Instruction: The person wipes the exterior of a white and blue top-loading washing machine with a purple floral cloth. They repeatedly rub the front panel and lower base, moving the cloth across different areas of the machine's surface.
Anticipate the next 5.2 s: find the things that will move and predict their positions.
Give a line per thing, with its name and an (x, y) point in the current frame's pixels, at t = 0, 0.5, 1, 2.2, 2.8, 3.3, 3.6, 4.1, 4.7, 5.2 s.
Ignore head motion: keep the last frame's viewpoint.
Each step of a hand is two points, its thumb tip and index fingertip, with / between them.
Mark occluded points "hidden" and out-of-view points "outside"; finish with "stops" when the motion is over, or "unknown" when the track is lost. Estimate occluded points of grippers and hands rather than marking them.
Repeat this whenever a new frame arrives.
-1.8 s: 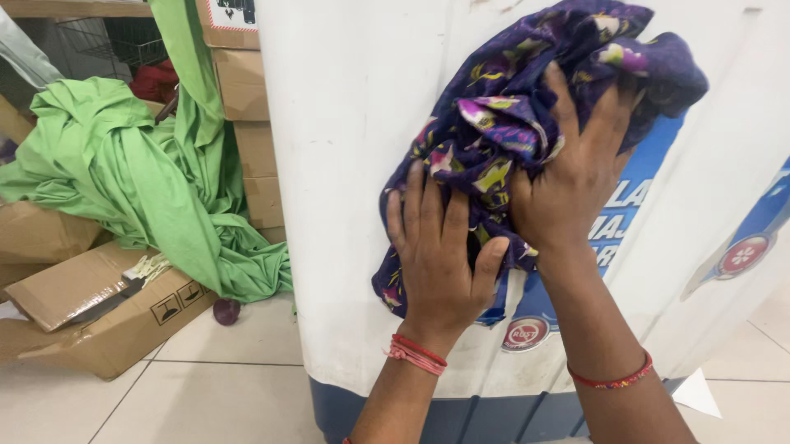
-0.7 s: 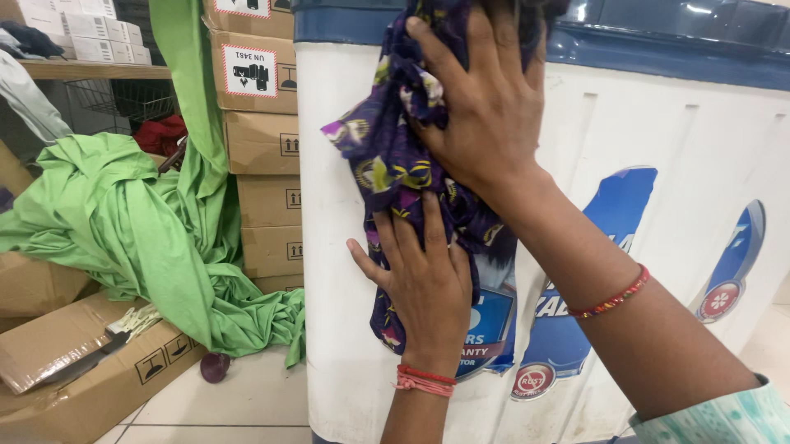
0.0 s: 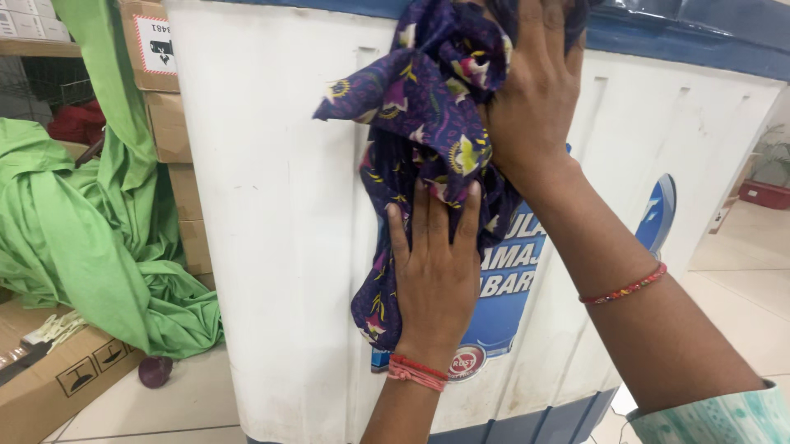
purple floral cloth: (432, 136) (472, 150) (350, 179) (419, 229) (414, 259) (396, 260) (420, 244) (387, 344) (380, 392) (450, 340)
left hand: (468, 237)/(472, 181) (424, 253)/(461, 213) (375, 272)/(360, 225) (410, 298)/(425, 243) (404, 315)/(398, 276) (411, 363)/(430, 335) (389, 324)/(416, 309) (387, 380)/(371, 318) (384, 422)/(370, 366) (447, 353)/(456, 316)
right hand: (451, 63)/outside (498, 77)/(537, 15) (346, 125)/(352, 64) (422, 252)/(445, 208) (393, 321)/(408, 261) (415, 275)/(412, 240) (426, 259)/(439, 204) (386, 367)/(382, 323) (385, 411)/(380, 376) (455, 332)/(462, 307)

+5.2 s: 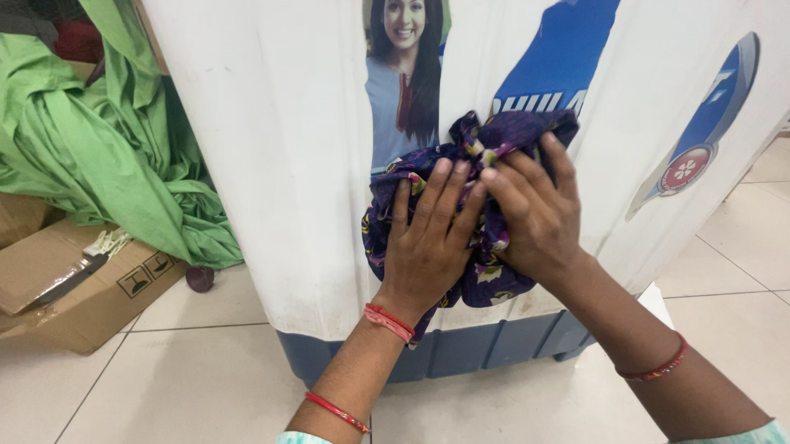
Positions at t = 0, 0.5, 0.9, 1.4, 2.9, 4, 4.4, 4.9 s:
purple floral cloth: (475, 203) (468, 160) (423, 207) (404, 236) (482, 53) outside (491, 69) (434, 213)
left hand: (471, 218)/(484, 177) (425, 182)/(432, 132) (411, 226)/(400, 184) (377, 254)/(384, 229) (451, 164)/(422, 123) (476, 95)/(419, 15) (466, 152)/(425, 90) (418, 271)/(415, 227)
right hand: (482, 196)/(492, 166) (468, 172)/(492, 116) (413, 229)/(422, 182) (401, 261)/(383, 238) (383, 41)/outside (488, 42)/outside (451, 108)/(506, 30) (420, 247)/(430, 201)

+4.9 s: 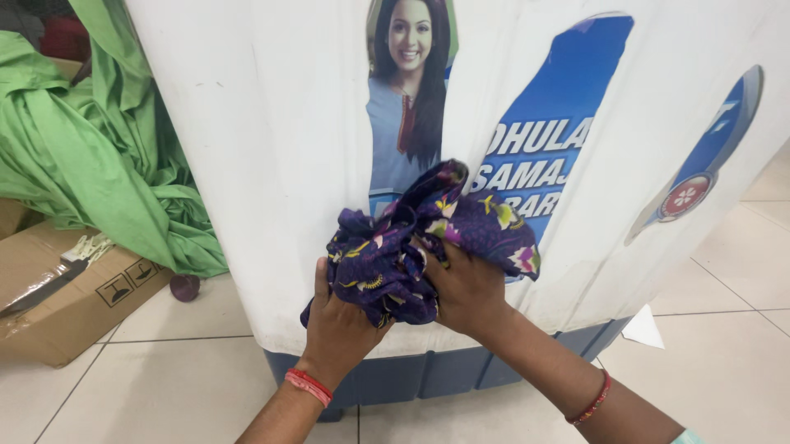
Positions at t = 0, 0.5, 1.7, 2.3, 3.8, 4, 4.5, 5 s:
purple floral cloth: (417, 247) (428, 192) (419, 354) (429, 312) (406, 415) (411, 404) outside outside
left hand: (402, 303)/(398, 260) (437, 282)/(368, 220) (411, 374)/(434, 362) (405, 329)/(432, 311) (359, 443)/(394, 439) (364, 429)/(401, 426) outside outside
right hand: (402, 282)/(412, 236) (414, 247)/(450, 173) (431, 369)/(418, 336) (441, 333)/(432, 309) (431, 443)/(411, 423) (432, 433)/(412, 414) (432, 422)/(414, 429) (447, 438)/outside

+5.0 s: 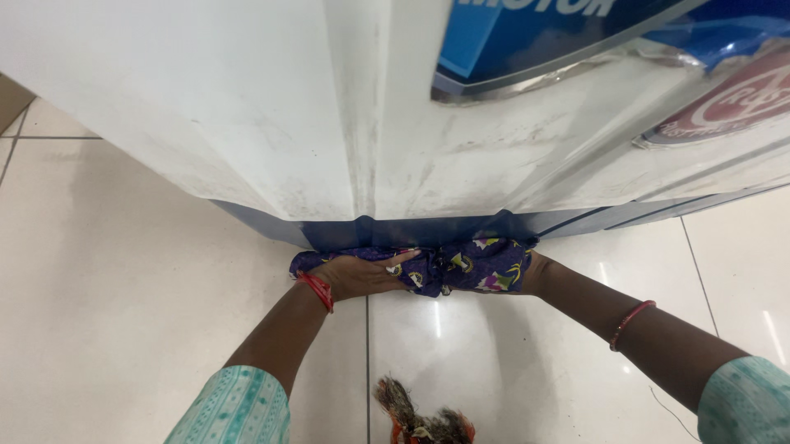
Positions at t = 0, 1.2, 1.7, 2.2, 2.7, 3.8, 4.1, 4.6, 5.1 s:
purple floral cloth: (432, 266) (406, 236) (524, 227) (515, 228) (481, 204) (460, 248) (452, 242) (531, 200) (629, 195)
left hand: (368, 271)/(412, 286) (319, 247)/(382, 251) (453, 244)/(482, 239) (443, 248)/(478, 241) (377, 218)/(422, 220) (376, 256)/(419, 260) (359, 257)/(408, 259) (438, 239)/(475, 229) (525, 222)/(559, 214)
right hand: (478, 234)/(447, 247) (433, 250)/(420, 243) (536, 245)/(521, 242) (530, 250)/(509, 244) (512, 212)/(477, 214) (472, 209)/(443, 207) (477, 197)/(445, 197) (552, 222)/(509, 211) (637, 217)/(604, 200)

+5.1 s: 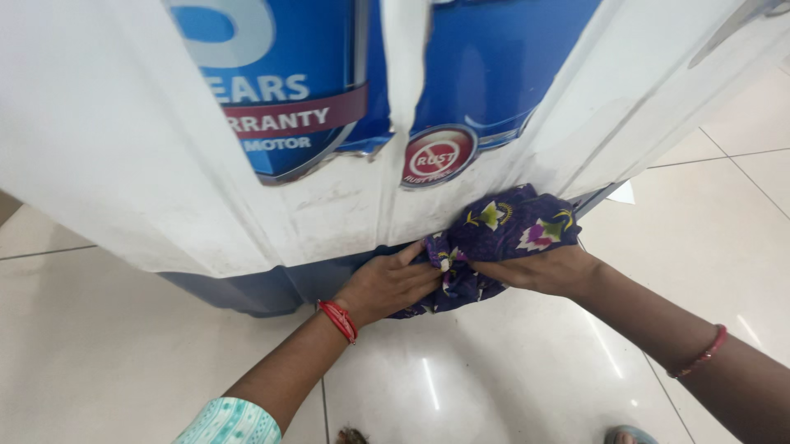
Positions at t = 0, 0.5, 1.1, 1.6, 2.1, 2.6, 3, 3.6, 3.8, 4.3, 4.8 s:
purple floral cloth: (488, 247) (563, 153) outside outside hidden hidden hidden hidden hidden hidden outside
left hand: (418, 282)/(444, 270) (493, 210)/(498, 205) outside outside unknown
right hand: (496, 264)/(465, 255) (562, 153)/(548, 149) (645, 4)/outside (522, 101)/(694, 16) unknown

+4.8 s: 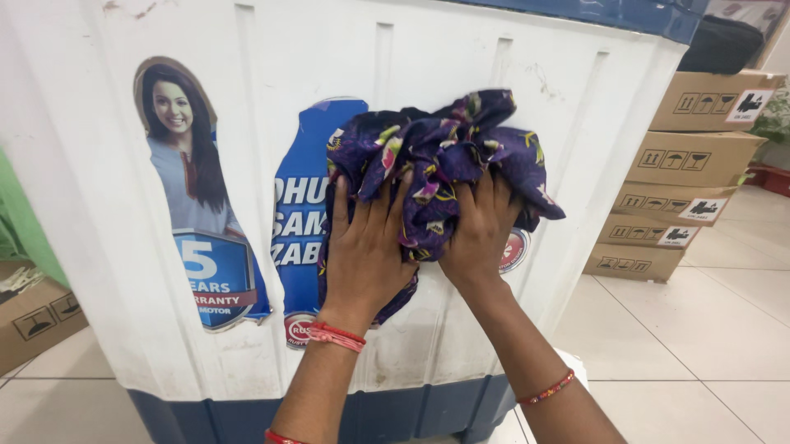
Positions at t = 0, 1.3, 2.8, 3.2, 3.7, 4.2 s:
purple floral cloth: (430, 179) (390, 300) (387, 304) (372, 319) (383, 268) (398, 381)
left hand: (423, 245)/(406, 169) (376, 341)/(360, 309) (374, 337)/(362, 310) (352, 344)/(355, 318) (381, 304)/(371, 267) (373, 408)/(383, 392)
right hand: (431, 202)/(453, 163) (376, 330)/(383, 299) (372, 336)/(376, 301) (377, 352)/(373, 322) (364, 295)/(382, 251) (389, 394)/(388, 369)

